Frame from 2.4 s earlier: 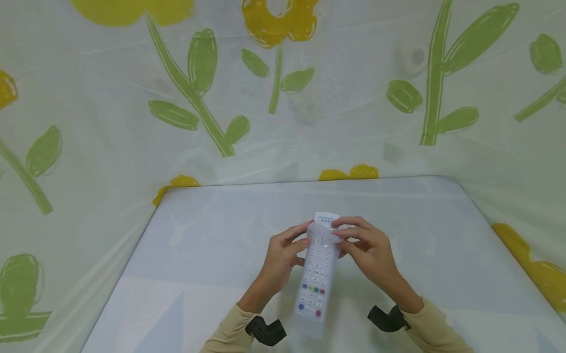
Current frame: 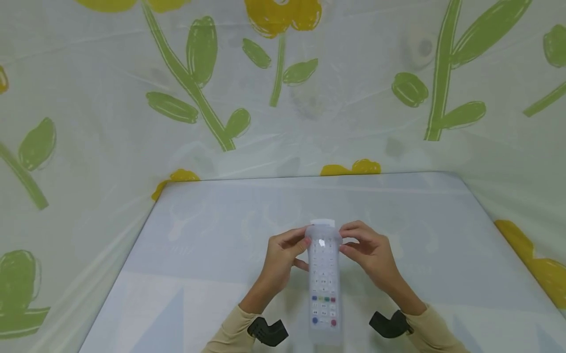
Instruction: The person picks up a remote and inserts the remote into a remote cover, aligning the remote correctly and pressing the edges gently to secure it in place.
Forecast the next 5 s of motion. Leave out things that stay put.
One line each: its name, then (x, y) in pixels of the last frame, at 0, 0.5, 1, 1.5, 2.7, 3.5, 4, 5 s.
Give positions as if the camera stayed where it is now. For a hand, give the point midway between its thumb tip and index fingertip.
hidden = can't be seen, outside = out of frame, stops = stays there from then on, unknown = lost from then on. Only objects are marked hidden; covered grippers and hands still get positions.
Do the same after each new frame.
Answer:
white remote control: (324, 274) (326, 275) (326, 270) (327, 265) (327, 260) (323, 256) (332, 257) (333, 266)
translucent silicone remote cover: (325, 284) (328, 286) (327, 279) (328, 273) (327, 267) (324, 263) (332, 265) (333, 273)
left hand: (311, 235) (313, 239) (310, 236) (307, 231) (323, 234) (320, 228) (312, 228) (318, 230)
right hand: (338, 243) (334, 243) (335, 234) (325, 238) (333, 232) (332, 225) (335, 221) (331, 230)

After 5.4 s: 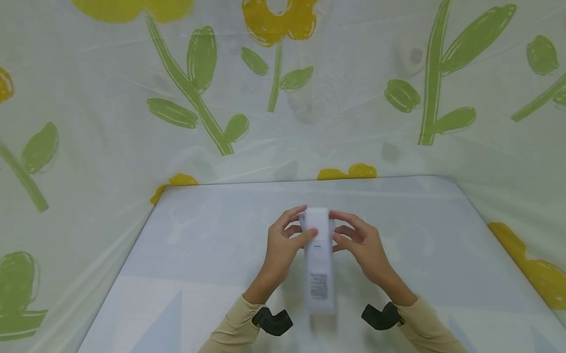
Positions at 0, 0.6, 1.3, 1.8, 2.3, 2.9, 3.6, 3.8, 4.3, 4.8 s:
right hand: (330, 226) (331, 234) (327, 216) (323, 217) (321, 217) (330, 222) (323, 220) (323, 222) stops

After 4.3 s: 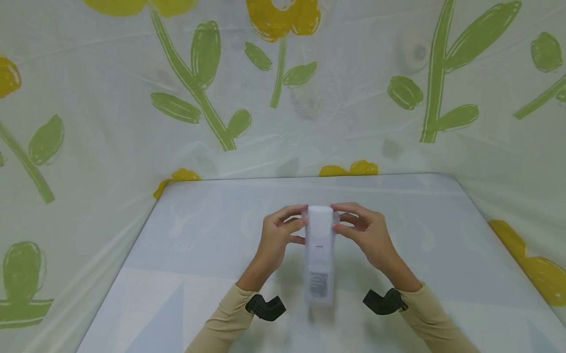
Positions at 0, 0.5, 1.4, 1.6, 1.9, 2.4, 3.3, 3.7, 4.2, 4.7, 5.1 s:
left hand: (306, 215) (312, 218) (309, 223) (309, 223) (308, 226) (309, 226) (305, 223) (307, 221) stops
right hand: (331, 219) (329, 220) (326, 222) (325, 223) (325, 224) (326, 225) (323, 229) (324, 226) (324, 223) (326, 219) (324, 223)

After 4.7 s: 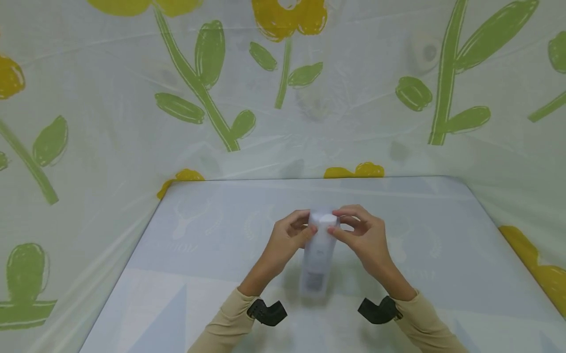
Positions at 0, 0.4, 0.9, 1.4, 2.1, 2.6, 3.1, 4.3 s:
white remote control: (319, 254) (320, 257) (319, 258) (322, 253) (316, 254) (326, 253) (335, 243) (333, 244)
translucent silicone remote cover: (318, 255) (320, 258) (320, 260) (322, 253) (316, 253) (326, 253) (335, 243) (333, 244)
left hand: (316, 221) (315, 222) (313, 221) (315, 219) (313, 220) (320, 231) (325, 278) (323, 284)
right hand: (331, 223) (329, 228) (334, 228) (339, 222) (332, 227) (339, 217) (353, 206) (352, 205)

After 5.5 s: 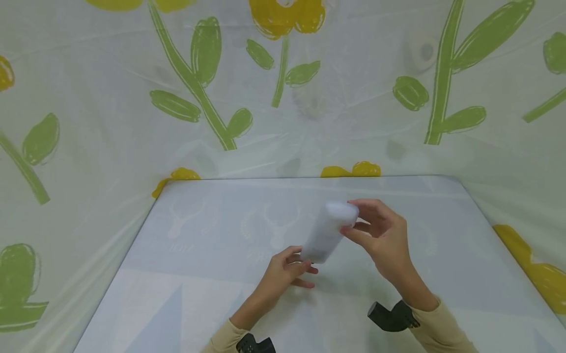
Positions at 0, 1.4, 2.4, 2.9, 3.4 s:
white remote control: (327, 232) (318, 247) stops
translucent silicone remote cover: (327, 232) (318, 247) stops
left hand: (310, 257) (301, 227) (306, 223) stops
right hand: (345, 218) (330, 270) (332, 231) (329, 232) (326, 232)

